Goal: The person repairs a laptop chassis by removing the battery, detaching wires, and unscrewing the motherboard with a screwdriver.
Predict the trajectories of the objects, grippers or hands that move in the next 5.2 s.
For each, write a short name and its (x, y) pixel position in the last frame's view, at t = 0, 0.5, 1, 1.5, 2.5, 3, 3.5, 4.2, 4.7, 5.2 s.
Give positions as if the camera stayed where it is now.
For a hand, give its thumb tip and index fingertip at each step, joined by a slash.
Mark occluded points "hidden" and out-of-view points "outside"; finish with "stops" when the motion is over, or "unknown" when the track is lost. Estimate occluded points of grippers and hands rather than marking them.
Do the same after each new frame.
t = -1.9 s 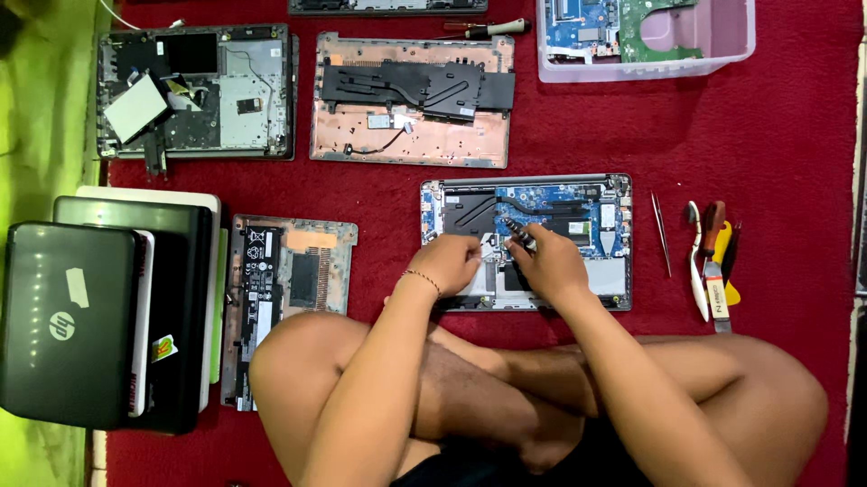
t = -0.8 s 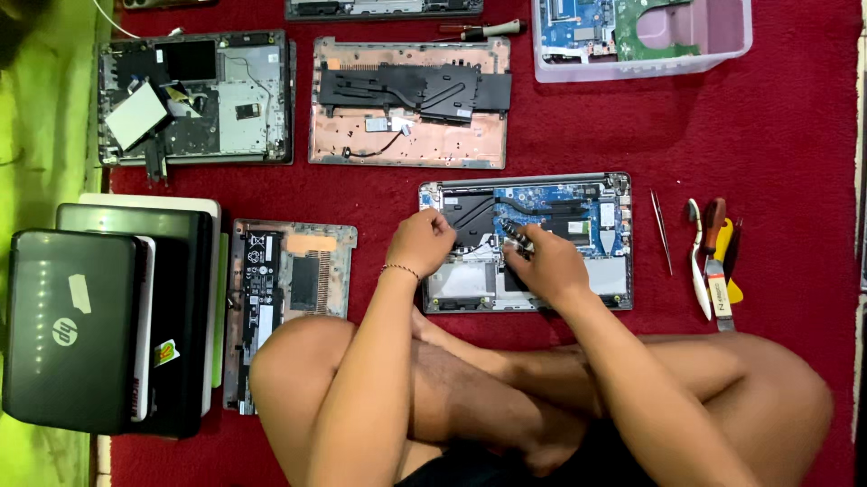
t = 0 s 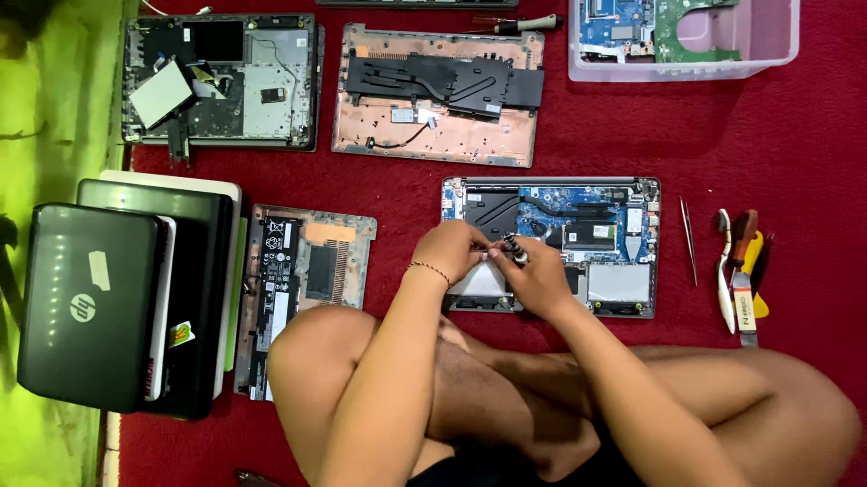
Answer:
precision screwdriver: (515, 250) (539, 238) (533, 238) (534, 237) (560, 275) (531, 251) (512, 246) (466, 247) (467, 250) hidden
left hand: (479, 255)/(487, 247) (454, 247)/(457, 243) (423, 217)/(424, 222) (399, 164)/(401, 158) (401, 179)/(342, 102) (459, 235)/(449, 214) (439, 241)/(451, 230) (440, 240)/(451, 227) (450, 235)/(453, 225) (445, 232)/(450, 230)
right hand: (490, 255)/(495, 253) (521, 241)/(525, 229) (521, 246)/(529, 229) (521, 247)/(529, 232) (561, 288)/(553, 265) (523, 256)/(527, 244) (503, 249)/(511, 242) (469, 251)/(490, 254) (480, 256)/(487, 249) (468, 255)/(469, 233)

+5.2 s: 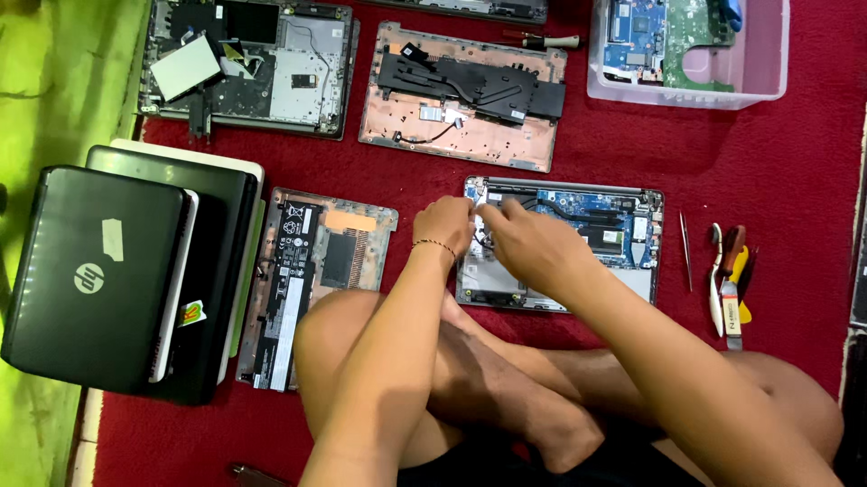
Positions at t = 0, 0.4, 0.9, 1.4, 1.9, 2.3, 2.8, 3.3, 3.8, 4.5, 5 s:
precision screwdriver: hidden hidden hidden hidden hidden hidden hidden (522, 244) (542, 211) (529, 206) (488, 207)
right hand: (500, 244)/(500, 224) (508, 250)/(490, 241) (507, 240)/(495, 218) (514, 248)/(510, 244) (501, 244)/(489, 217) (509, 243)/(493, 218) (504, 238)/(499, 219) (520, 246)/(524, 235) (538, 221)/(541, 212) (523, 210)/(529, 204) (496, 197)/(513, 206)

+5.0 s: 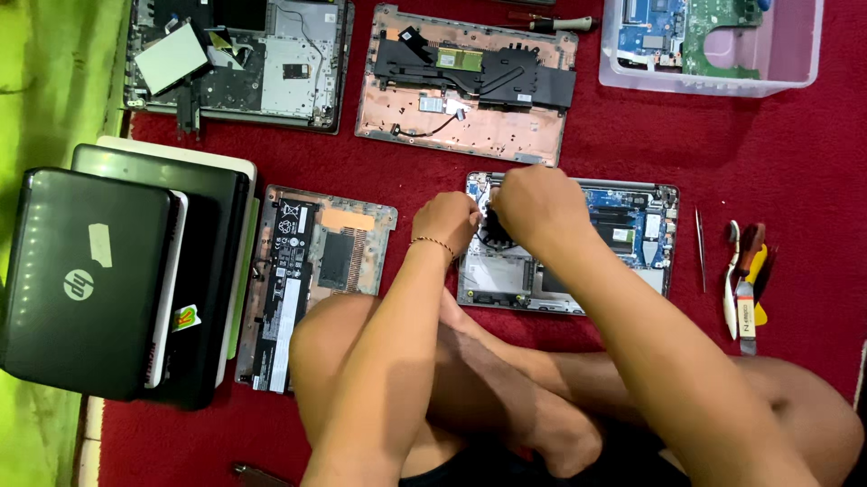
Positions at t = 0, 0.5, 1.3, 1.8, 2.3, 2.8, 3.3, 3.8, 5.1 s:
precision screwdriver: (493, 206) (497, 197) (495, 191) (496, 194) (496, 196) (507, 193) (578, 206) (585, 208) (572, 214)
left hand: (474, 214)/(479, 220) (476, 216)/(479, 218) (476, 217)/(484, 218) (475, 215)/(481, 219) (475, 215)/(483, 217) (475, 213)/(482, 213) (488, 199)/(494, 199) (499, 202)/(506, 202) (490, 200)/(483, 209)
right hand: (502, 196)/(519, 205) (509, 200)/(516, 185) (505, 193)/(505, 170) (504, 198)/(507, 171) (505, 204)/(504, 173) (512, 207)/(514, 181) (576, 211)/(578, 199) (585, 212)/(587, 201) (574, 218)/(576, 209)

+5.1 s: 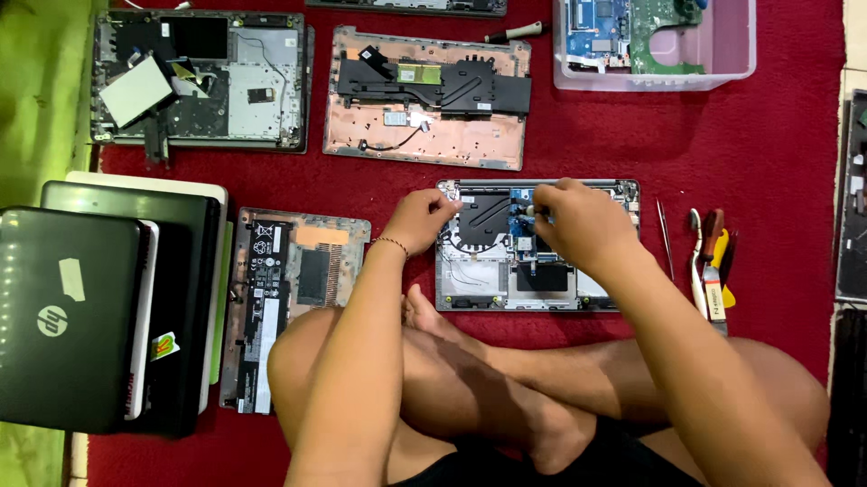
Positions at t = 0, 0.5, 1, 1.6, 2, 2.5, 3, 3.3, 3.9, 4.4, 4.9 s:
precision screwdriver: (536, 214) (518, 206) (521, 204) (527, 208) (538, 213) (574, 220) (567, 216) (558, 217) (568, 219) (648, 223) (609, 226)
left hand: (459, 207)/(454, 216) (458, 208)/(451, 222) (455, 211)/(454, 225) (456, 211)/(454, 223) (461, 222)/(462, 225) (472, 221)/(478, 219) (480, 214)/(486, 212) (480, 217)/(484, 215) (479, 221)/(485, 220) (466, 222)/(469, 222) (463, 223)/(466, 224)
right hand: (538, 218)/(540, 209) (533, 213)/(518, 212) (531, 207)/(520, 176) (531, 219)/(533, 183) (547, 223)/(544, 192) (574, 225)/(577, 214) (570, 217)/(570, 207) (567, 217)/(568, 208) (573, 222)/(574, 213) (645, 232)/(648, 218) (604, 229)/(616, 220)

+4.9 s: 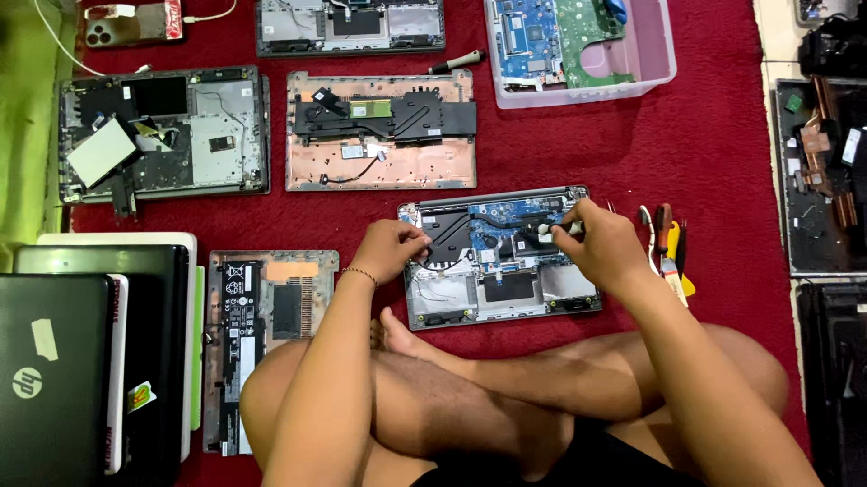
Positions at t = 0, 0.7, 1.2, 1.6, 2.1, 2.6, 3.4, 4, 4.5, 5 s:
precision screwdriver: (561, 230) (537, 226) (542, 226) (531, 219) (535, 219) (535, 222) (546, 226) (556, 210) (546, 210) (533, 208)
right hand: (557, 234)/(567, 223) (537, 225)/(557, 231) (537, 235)/(546, 222) (546, 230)/(542, 207) (546, 221)/(541, 192) (542, 221)/(543, 199) (555, 228)/(553, 209) (553, 212)/(564, 205) (544, 216)/(549, 205) (546, 219)/(538, 204)

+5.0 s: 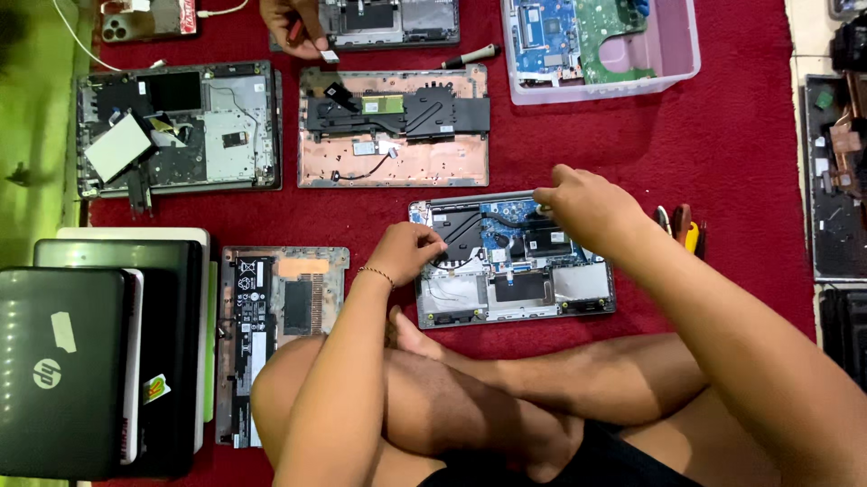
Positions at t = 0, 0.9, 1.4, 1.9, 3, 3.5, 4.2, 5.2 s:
precision screwdriver: (545, 206) (547, 204) (544, 202) (549, 198) (546, 203) (551, 203) (627, 202) (610, 192)
right hand: (558, 217)/(551, 202) (557, 206)/(568, 196) (552, 202)/(552, 183) (548, 200)/(556, 179) (552, 202)/(546, 177) (557, 210)/(557, 185) (614, 208)/(628, 199) (601, 198)/(616, 186)

